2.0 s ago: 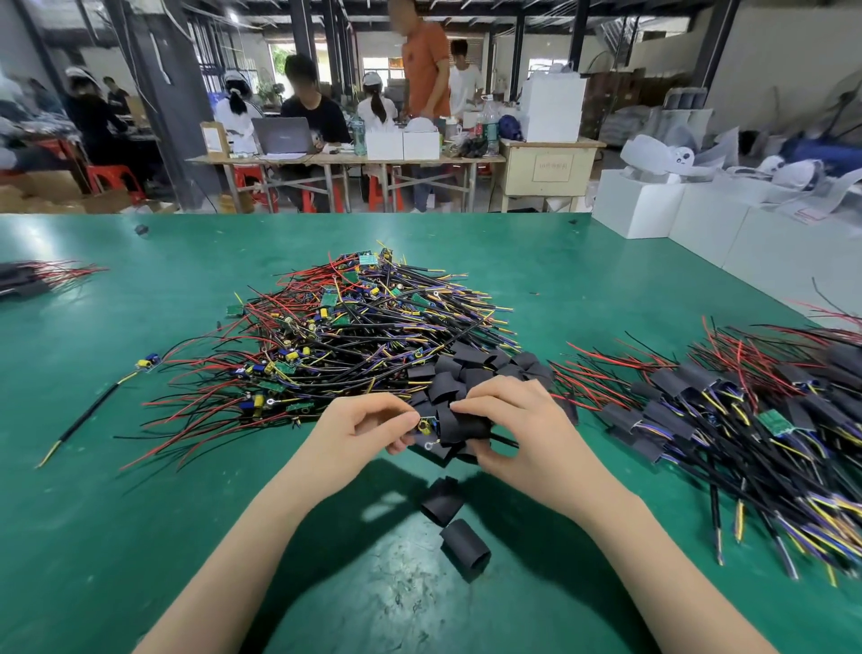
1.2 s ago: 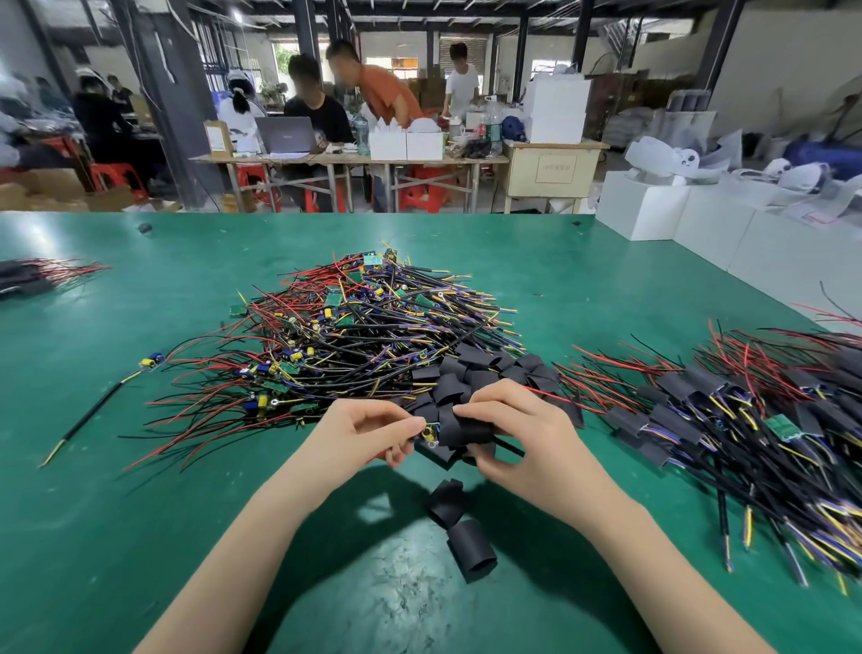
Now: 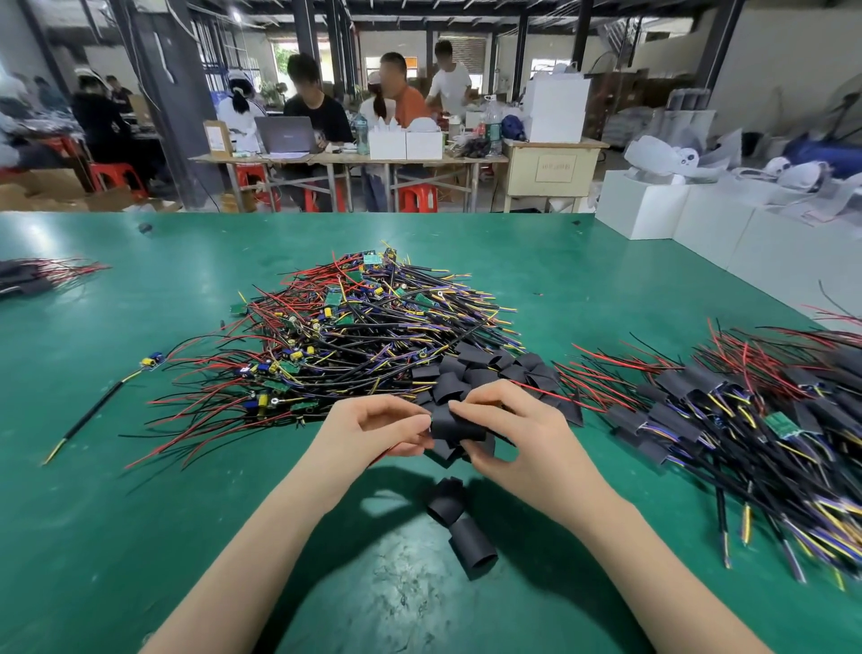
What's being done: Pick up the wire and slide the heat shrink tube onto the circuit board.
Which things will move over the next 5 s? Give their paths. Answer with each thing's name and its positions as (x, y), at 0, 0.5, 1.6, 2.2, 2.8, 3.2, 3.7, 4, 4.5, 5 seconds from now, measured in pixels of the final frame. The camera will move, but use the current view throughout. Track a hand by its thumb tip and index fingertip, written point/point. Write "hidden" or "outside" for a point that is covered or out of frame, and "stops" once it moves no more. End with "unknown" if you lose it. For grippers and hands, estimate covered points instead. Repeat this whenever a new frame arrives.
wire assembly with circuit board: (439, 426) (443, 417) (453, 428) (458, 433) (449, 426) (557, 371) (631, 391) (677, 403) (677, 403) hidden
black heat shrink tube: (457, 422) (452, 413) (459, 428) (461, 432) (450, 425) (553, 367) (628, 386) (669, 397) stops
black heat shrink tube: (447, 500) (447, 500) (447, 500) (447, 500) (447, 500) (447, 500) (447, 500) (445, 501) (474, 456) (483, 466)
left hand: (426, 421)/(431, 416) (426, 417)/(430, 407) (438, 435)/(434, 423) (449, 447)/(445, 430) (433, 426)/(437, 417) (366, 392)/(370, 378) (320, 407)/(329, 390) (314, 380)/(319, 368) (310, 404)/(337, 394) (300, 417)/(311, 386)
right hand: (469, 441)/(452, 406) (469, 425)/(459, 377) (463, 478)/(464, 426) (465, 477)/(465, 422) (454, 442)/(456, 393) (548, 377)/(556, 332) (587, 387)/(602, 366) (433, 533)/(424, 475) (458, 465)/(458, 435) (479, 479)/(475, 451)

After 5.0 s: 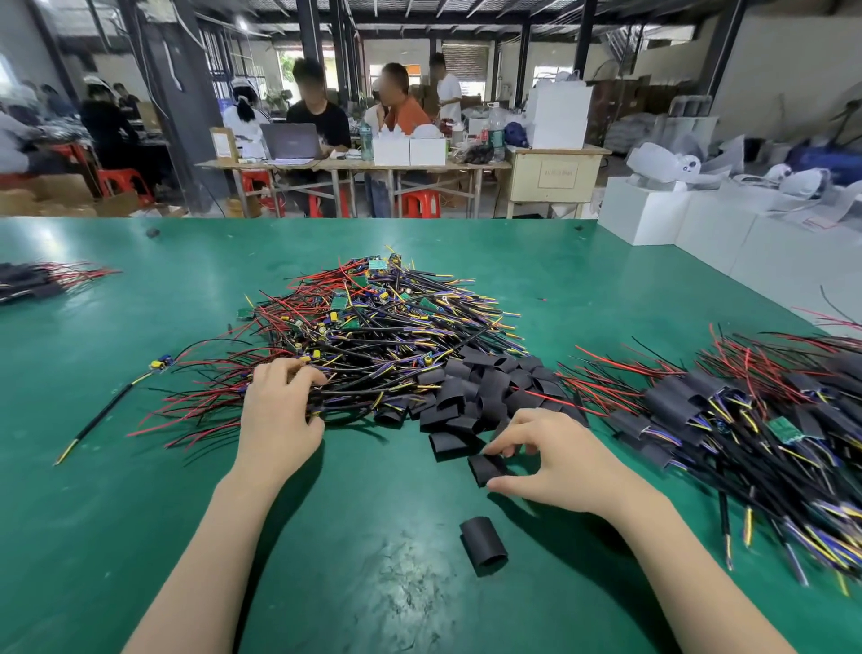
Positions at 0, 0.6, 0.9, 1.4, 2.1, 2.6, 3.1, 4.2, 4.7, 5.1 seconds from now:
wire assembly with circuit board: hidden (278, 401) (272, 374) (278, 370) (334, 405) (319, 404) (321, 405) (324, 409) (336, 413) (375, 432)
black heat shrink tube: (488, 468) (488, 471) (489, 471) (493, 466) (511, 436) (511, 451) (504, 461) (508, 440) (506, 419) (496, 435)
left hand: (307, 419)/(318, 389) (310, 412)/(315, 402) (285, 364)/(290, 351) (296, 355)/(304, 339) (394, 400)/(397, 405) (376, 390)/(379, 396) (374, 391)/(378, 397) (382, 396)/(383, 404) (395, 407)/(396, 414) (425, 433)/(427, 436)
right hand: (484, 481)/(480, 453) (478, 482)/(479, 455) (471, 488)/(473, 457) (490, 479)/(478, 449) (501, 414)/(505, 390) (489, 468)/(500, 436) (494, 482)/(490, 444) (499, 460)/(507, 450) (501, 437)/(500, 415) (489, 458)/(492, 433)

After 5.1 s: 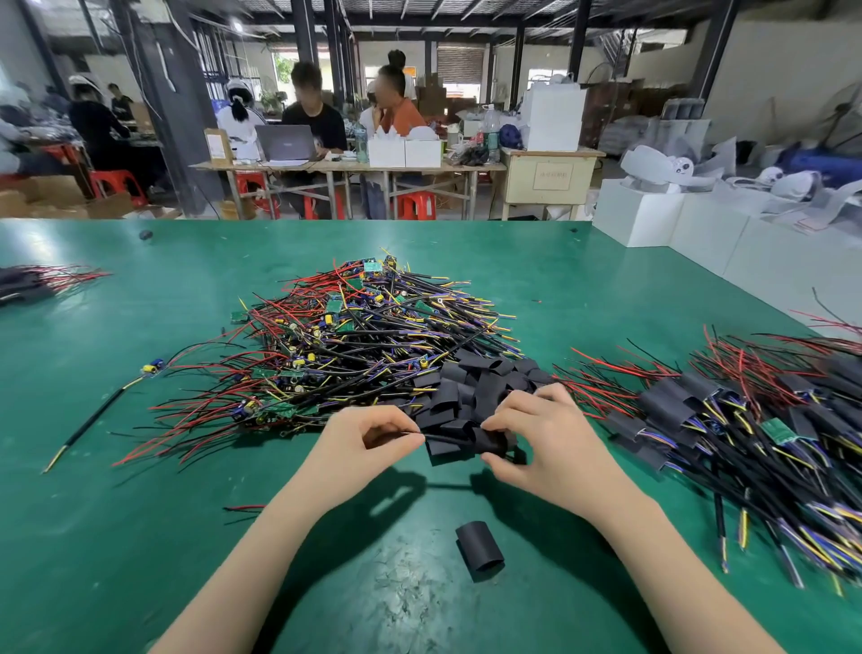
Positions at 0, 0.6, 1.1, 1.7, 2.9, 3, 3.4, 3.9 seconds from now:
wire assembly with circuit board: (370, 437) (419, 456) (440, 448) (433, 443) (436, 438) (429, 430) (433, 441) (437, 458)
black heat shrink tube: (492, 438) (482, 450) (467, 451) (462, 446) (463, 443) (456, 433) (459, 443) (460, 453)
left hand: (421, 437)/(423, 441) (422, 477)/(424, 445) (435, 460)/(445, 433) (438, 459)/(432, 439) (435, 454)/(435, 431) (431, 448)/(427, 424) (434, 458)/(428, 439) (437, 472)/(430, 457)
right hand: (485, 462)/(488, 437) (476, 469)/(476, 444) (461, 469)/(459, 439) (459, 462)/(453, 433) (450, 466)/(450, 417) (454, 463)/(463, 410) (460, 456)/(472, 450) (463, 459)/(475, 450)

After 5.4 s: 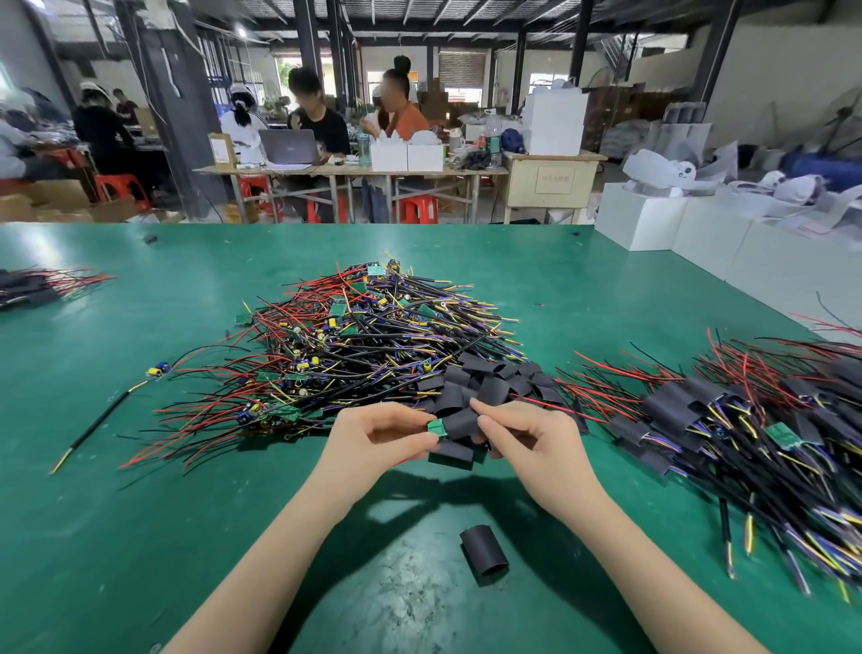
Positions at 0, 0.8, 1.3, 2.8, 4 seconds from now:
wire assembly with circuit board: (438, 427) (445, 435) (442, 437) (452, 449) (451, 437)
black heat shrink tube: (461, 423) (468, 432) (469, 437) (476, 451) (462, 441)
left hand: (433, 442)/(435, 424) (439, 448)/(443, 428) (436, 451)/(442, 430) (445, 457)/(446, 440) (442, 447)/(438, 433)
right hand: (483, 420)/(468, 404) (457, 457)/(459, 408) (458, 453)/(459, 418) (458, 466)/(453, 436) (466, 462)/(463, 418)

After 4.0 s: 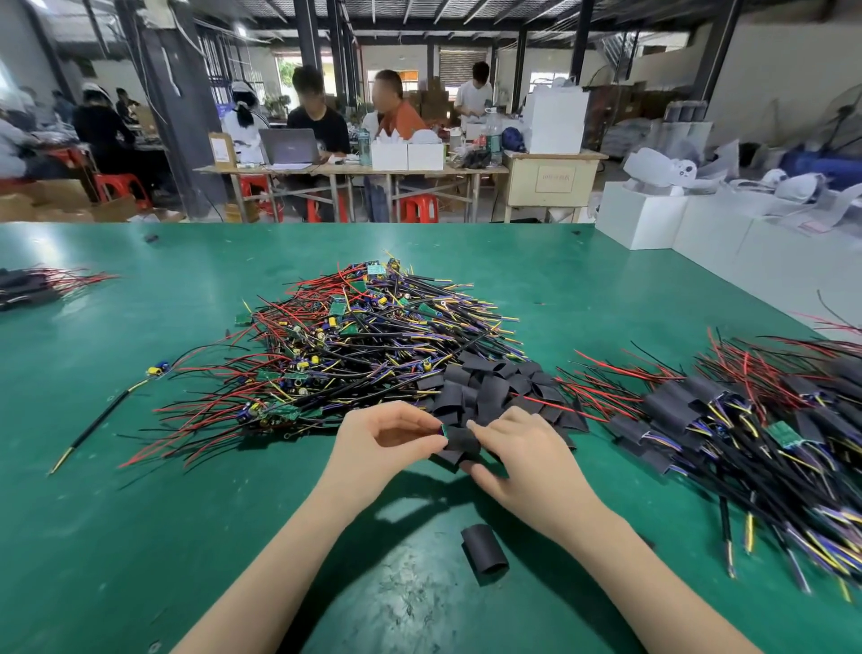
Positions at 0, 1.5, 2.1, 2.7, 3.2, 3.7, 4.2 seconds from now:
wire assembly with circuit board: (451, 436) hidden (684, 419) stops
black heat shrink tube: (462, 440) hidden (669, 413) stops
wire assembly with circuit board: hidden (274, 409) (274, 409) (313, 405) (335, 416) (368, 437) (416, 466)
black heat shrink tube: hidden (503, 442) (508, 451) (524, 412) (508, 411) (498, 440) (493, 447)
left hand: (442, 446)/(438, 432) (301, 416)/(303, 400) (315, 389)/(314, 389) (385, 401)/(385, 398) (399, 414)/(404, 419) (419, 437)/(425, 438) (410, 472)/(418, 444)
right hand: (465, 461)/(463, 417) (612, 379)/(620, 371) (500, 460)/(507, 447) (521, 430)/(517, 401) (504, 434)/(495, 400) (496, 456)/(495, 433) (491, 464)/(489, 441)

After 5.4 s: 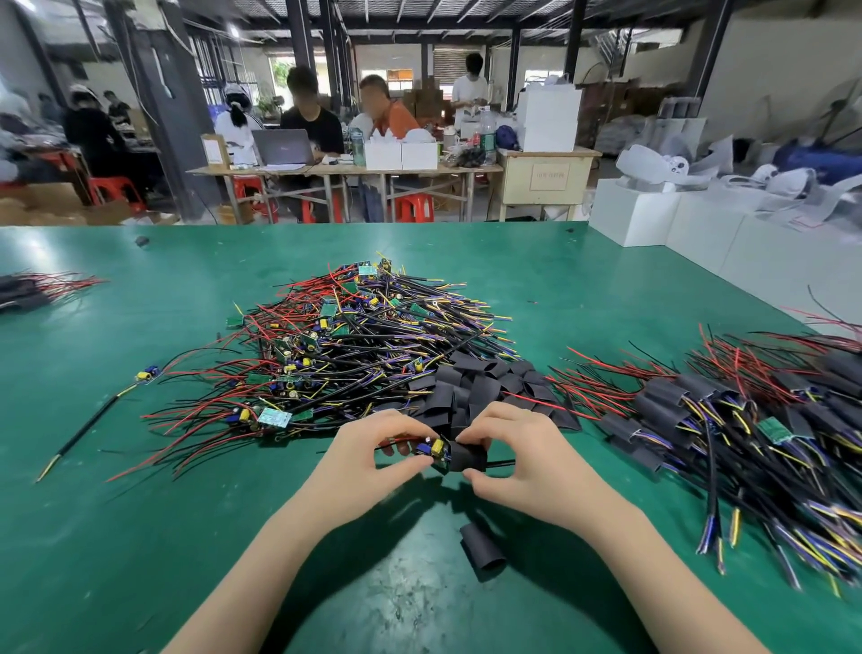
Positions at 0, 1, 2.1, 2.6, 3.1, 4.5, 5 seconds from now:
black heat shrink tube: (466, 456) (473, 453) (456, 439) (453, 441) (463, 433) (456, 428) (454, 431)
left hand: (427, 457)/(438, 439) (427, 446)/(442, 429) (424, 451)/(424, 429) (427, 461)/(426, 439) (430, 449)/(434, 434) (425, 447)/(431, 430) (427, 451)/(423, 440)
right hand: (464, 474)/(457, 448) (470, 469)/(465, 446) (452, 465)/(457, 416) (450, 463)/(460, 434) (458, 444)/(465, 429) (459, 445)/(463, 421) (454, 442)/(453, 410)

